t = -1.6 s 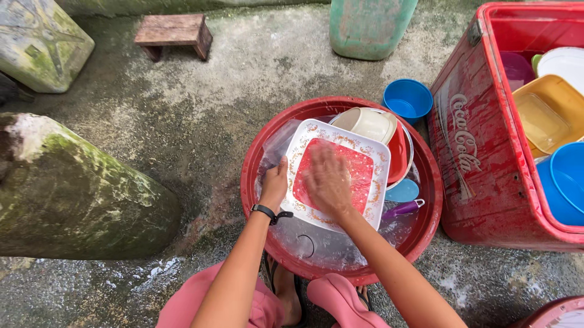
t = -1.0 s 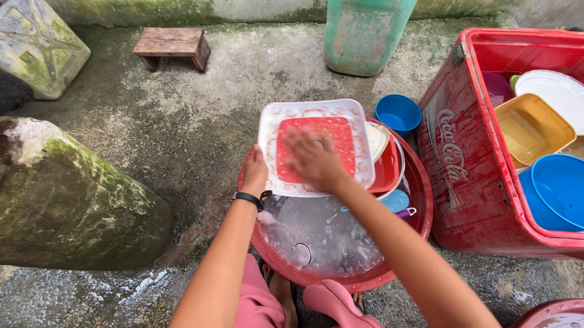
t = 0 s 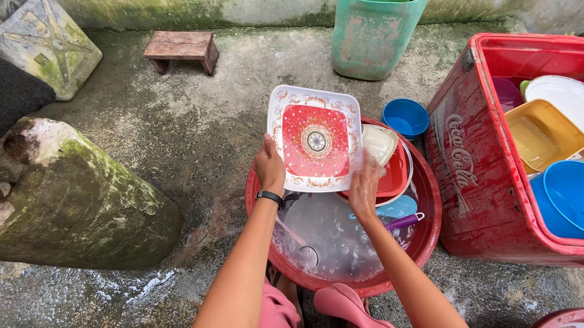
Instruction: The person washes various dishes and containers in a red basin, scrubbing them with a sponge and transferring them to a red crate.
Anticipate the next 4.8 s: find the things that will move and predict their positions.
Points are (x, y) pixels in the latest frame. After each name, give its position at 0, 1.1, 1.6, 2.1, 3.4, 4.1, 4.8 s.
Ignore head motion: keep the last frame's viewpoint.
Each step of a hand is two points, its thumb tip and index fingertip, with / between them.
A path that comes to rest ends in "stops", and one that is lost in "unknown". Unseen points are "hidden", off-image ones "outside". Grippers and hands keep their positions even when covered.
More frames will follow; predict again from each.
square red and white patterned plate: (316, 140) (294, 170) (299, 167) (288, 158) (320, 150) (280, 178) (298, 171)
left hand: (268, 134)/(280, 151) (268, 141)/(274, 151) (269, 147)/(270, 149) (250, 138)/(256, 140) (256, 125)/(265, 128) (261, 158)/(265, 145) (289, 167)/(301, 150)
right hand: (357, 165)/(361, 151) (343, 228)/(336, 223) (303, 142)/(287, 146) (339, 188)/(330, 186) (356, 160)/(340, 161) (352, 225)/(343, 220) (322, 134)/(315, 135)

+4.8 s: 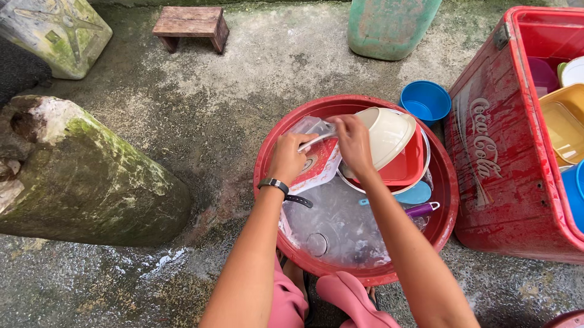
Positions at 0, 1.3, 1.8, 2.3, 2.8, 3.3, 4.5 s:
square red and white patterned plate: (310, 159) (321, 154) (394, 131) (554, 159) outside outside outside
yellow rectangular plastic container: (564, 125) (564, 125) (564, 125) (564, 125) (564, 125) (564, 125) (530, 113)
left hand: (300, 154)/(314, 136) (311, 137)/(324, 122) (369, 112)/(371, 94) (497, 110)/(518, 120) (555, 219)/(556, 191) (532, 205)/(540, 170) (519, 159)/(532, 145)
right hand: (337, 120)/(330, 120) (340, 113)/(339, 114) (442, 122)/(446, 127) outside outside (541, 200)/(569, 181) (548, 169)/(583, 165)

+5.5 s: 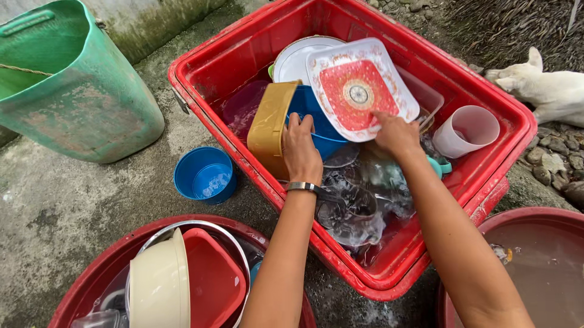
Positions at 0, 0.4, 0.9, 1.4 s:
square red and white patterned plate: (360, 91) (343, 123) (347, 131) (353, 138)
large blue plastic tub: (316, 123) (300, 113) (301, 130) (302, 141)
left hand: (308, 138)/(312, 130) (314, 153)/(315, 142) (324, 183)/(318, 153) (327, 195)/(324, 188)
right hand: (382, 129)/(376, 113) (351, 164)/(355, 143) (350, 182)/(354, 182) (314, 170)/(310, 135)

